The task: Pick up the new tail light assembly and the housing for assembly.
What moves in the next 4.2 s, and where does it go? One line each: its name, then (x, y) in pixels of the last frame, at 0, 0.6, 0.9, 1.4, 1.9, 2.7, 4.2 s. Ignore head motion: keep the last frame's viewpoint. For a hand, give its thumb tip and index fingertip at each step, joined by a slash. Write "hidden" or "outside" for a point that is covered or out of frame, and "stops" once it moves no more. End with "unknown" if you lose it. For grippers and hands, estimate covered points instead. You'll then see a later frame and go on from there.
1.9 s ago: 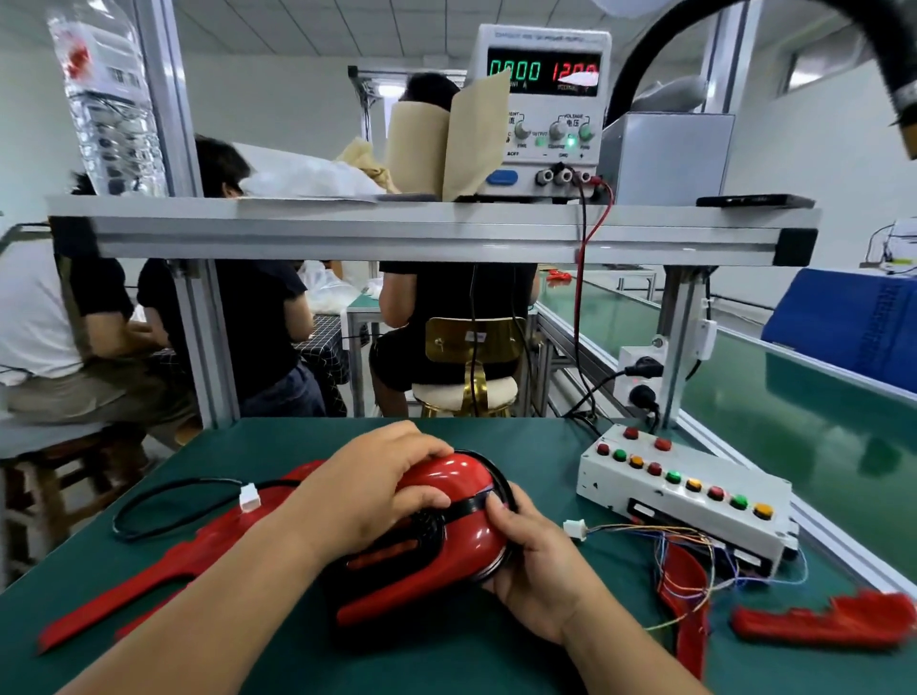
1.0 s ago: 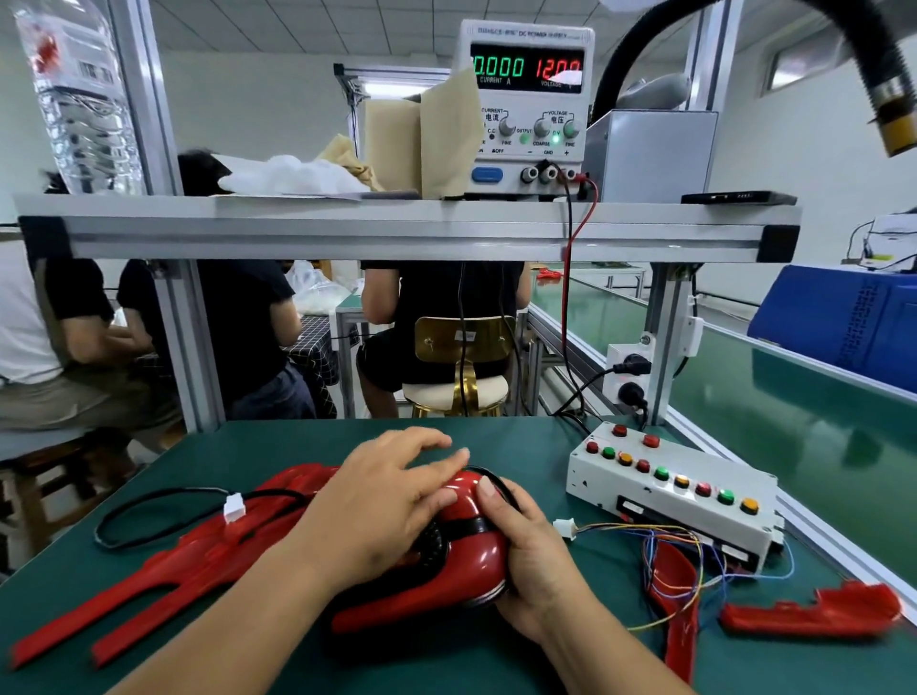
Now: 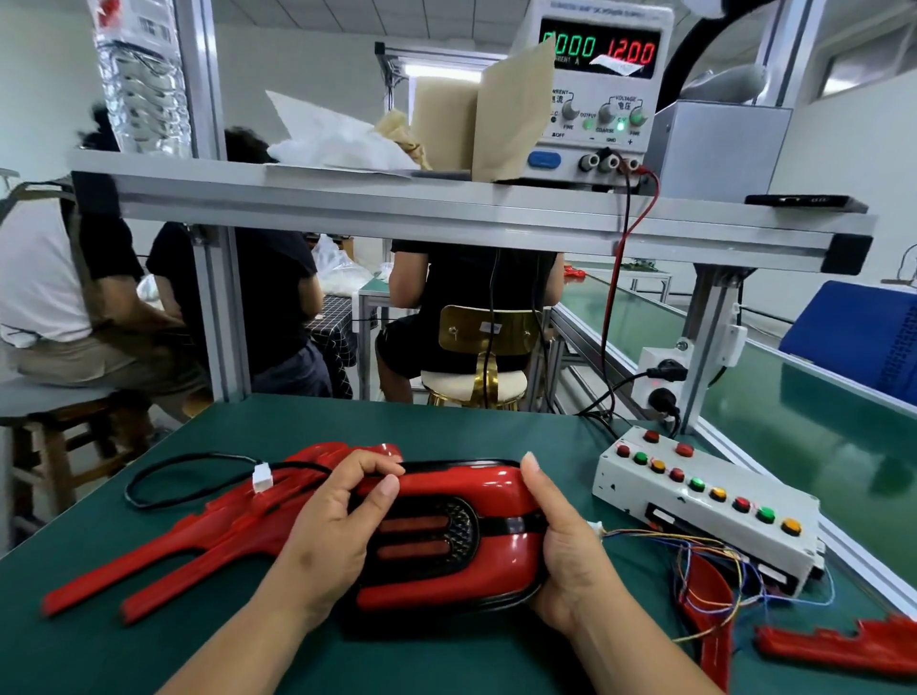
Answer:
red and black tail light assembly: (447, 535) (441, 536) (441, 538) (437, 536) (435, 546) (437, 542) (452, 502)
left hand: (396, 482)/(408, 479) (410, 492)/(416, 455) (393, 478)/(398, 442) (386, 468)/(393, 461) (385, 476)/(394, 467) (405, 482)/(395, 462) (440, 549)/(412, 458)
right hand: (506, 462)/(474, 480) (484, 497)/(483, 486) (497, 494)/(489, 488) (488, 494)/(483, 488) (496, 485)/(479, 495) (486, 493)/(482, 493) (493, 542)/(494, 478)

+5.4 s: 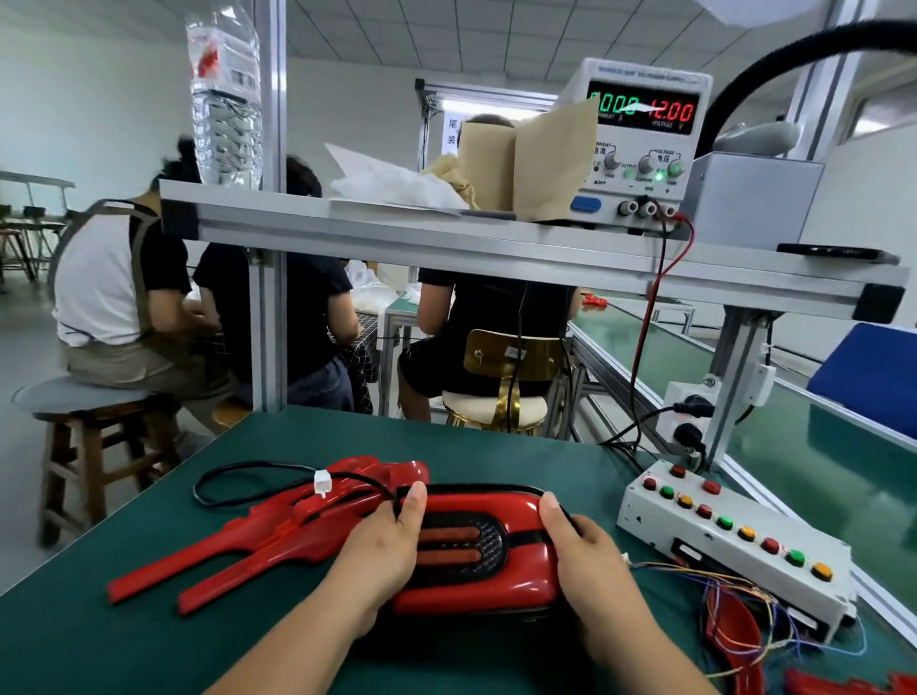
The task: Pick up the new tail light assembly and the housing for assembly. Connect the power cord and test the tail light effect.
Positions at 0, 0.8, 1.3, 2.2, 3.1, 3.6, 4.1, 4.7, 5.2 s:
red and black tail light assembly: (474, 549) (482, 572) (482, 572) (482, 572) (482, 572) (475, 573) (483, 559) (486, 552) (486, 550)
black cord with white plug: (322, 481) (330, 430) (554, 404) (577, 474) (554, 497) (576, 484) stops
white test connector with colored wires: (630, 565) (639, 561) (606, 472) (589, 485) (571, 506) (578, 550) (585, 551) stops
left hand: (418, 471)/(417, 503) (346, 443)/(338, 420) (543, 405)/(560, 387) (569, 448)/(571, 468) (559, 472)/(579, 441) (414, 507)/(429, 536) (408, 500)/(407, 492) (402, 497)/(411, 490) (402, 499)/(421, 495)
right hand: (541, 489)/(531, 526) (625, 562)/(611, 551) (600, 468)/(597, 459) (582, 477)/(597, 468) (586, 502)/(580, 511) (600, 537)/(607, 535) (611, 498)/(632, 476) (591, 491)/(643, 469) (581, 511)/(620, 474)

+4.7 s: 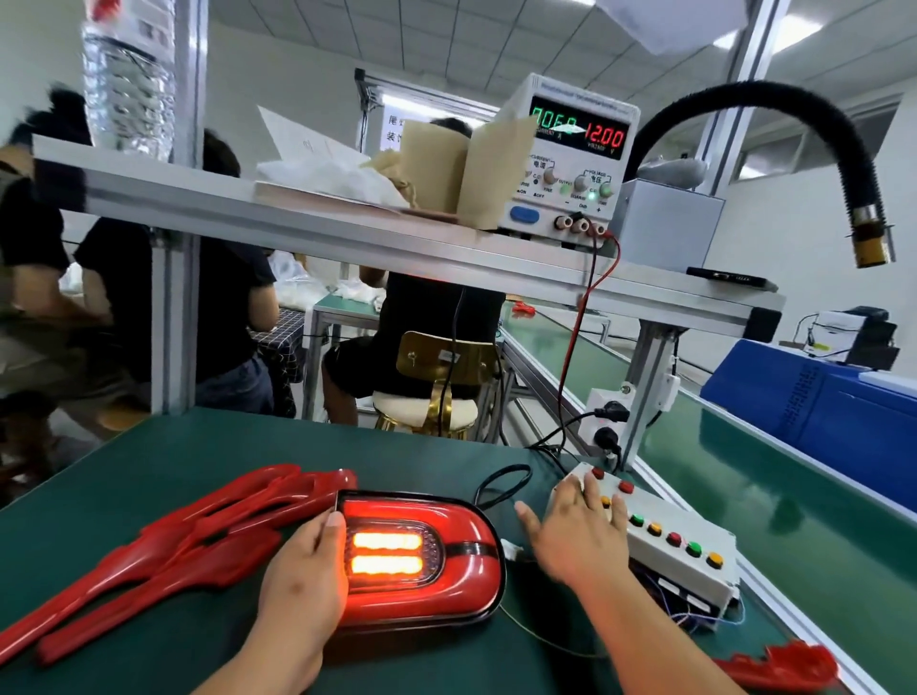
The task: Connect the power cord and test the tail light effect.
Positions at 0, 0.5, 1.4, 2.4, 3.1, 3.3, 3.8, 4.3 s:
left hand: (328, 509)/(337, 500) (327, 510)/(349, 505) (331, 512)/(352, 501) (330, 508)/(352, 505) (333, 506)/(363, 504) (331, 507)/(365, 506) (336, 505)/(337, 492) (334, 510)/(343, 496)
right hand: (520, 495)/(568, 472) (510, 514)/(547, 477) (502, 507)/(545, 481) (614, 552)/(665, 535) (544, 510)/(595, 485) (542, 515)/(592, 491) (530, 486)/(560, 479) (513, 497)/(550, 489)

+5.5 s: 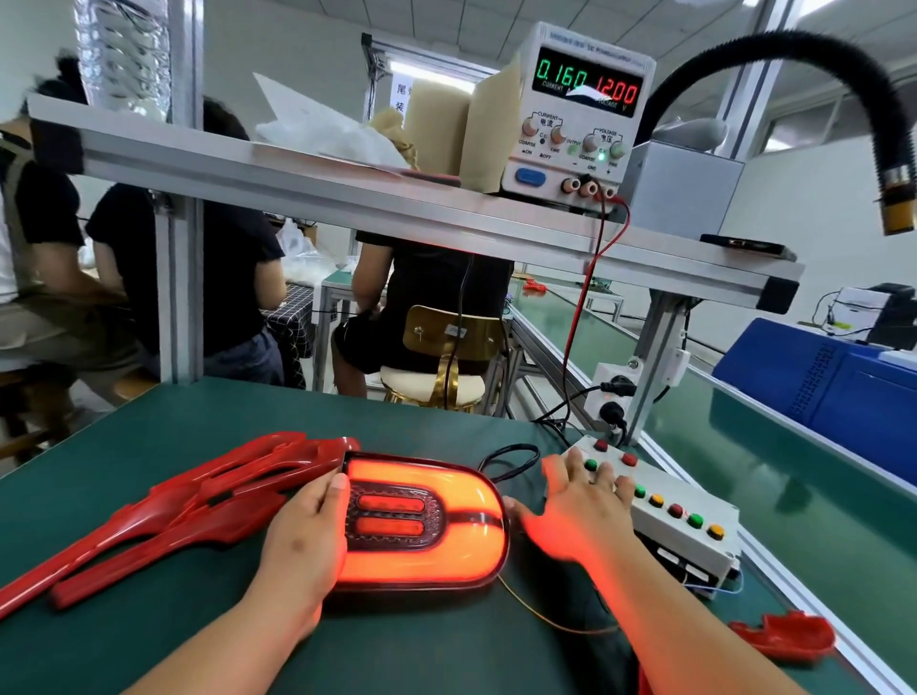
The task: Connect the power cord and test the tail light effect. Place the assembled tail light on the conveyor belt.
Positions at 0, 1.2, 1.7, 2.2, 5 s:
red and black tail light assembly: (417, 522) hidden hidden (399, 502) hidden
white test connector with colored wires: (514, 524) hidden (508, 553) (528, 537) (528, 537)

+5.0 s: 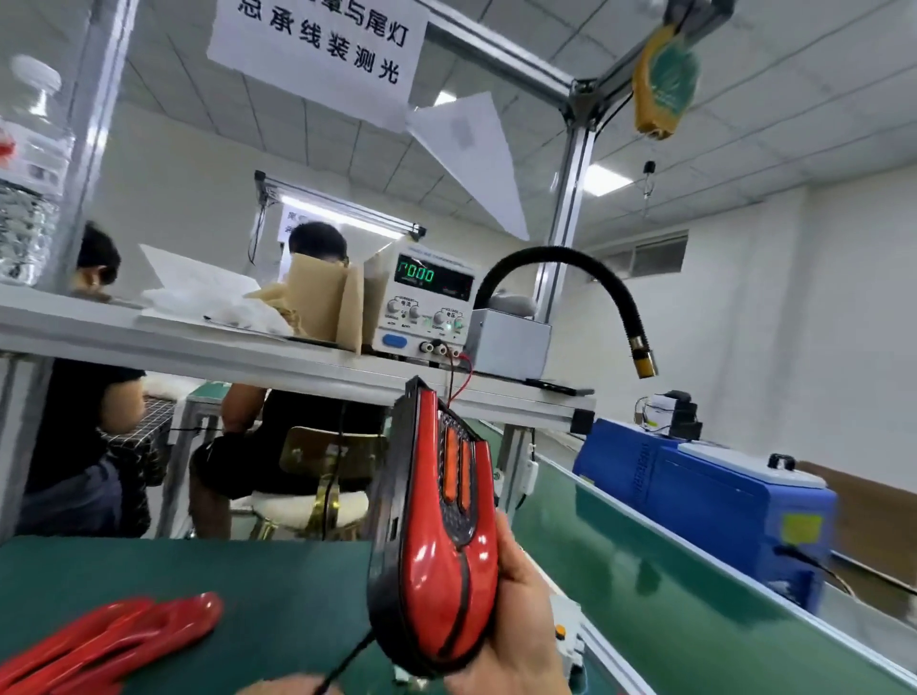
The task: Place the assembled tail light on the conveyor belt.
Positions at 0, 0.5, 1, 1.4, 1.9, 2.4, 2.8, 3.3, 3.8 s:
red and black tail light assembly: hidden hidden (705, 647) (743, 602) (690, 578) (685, 576) (825, 565) outside hidden
black cord with white plug: hidden hidden hidden hidden hidden (760, 586) outside outside hidden

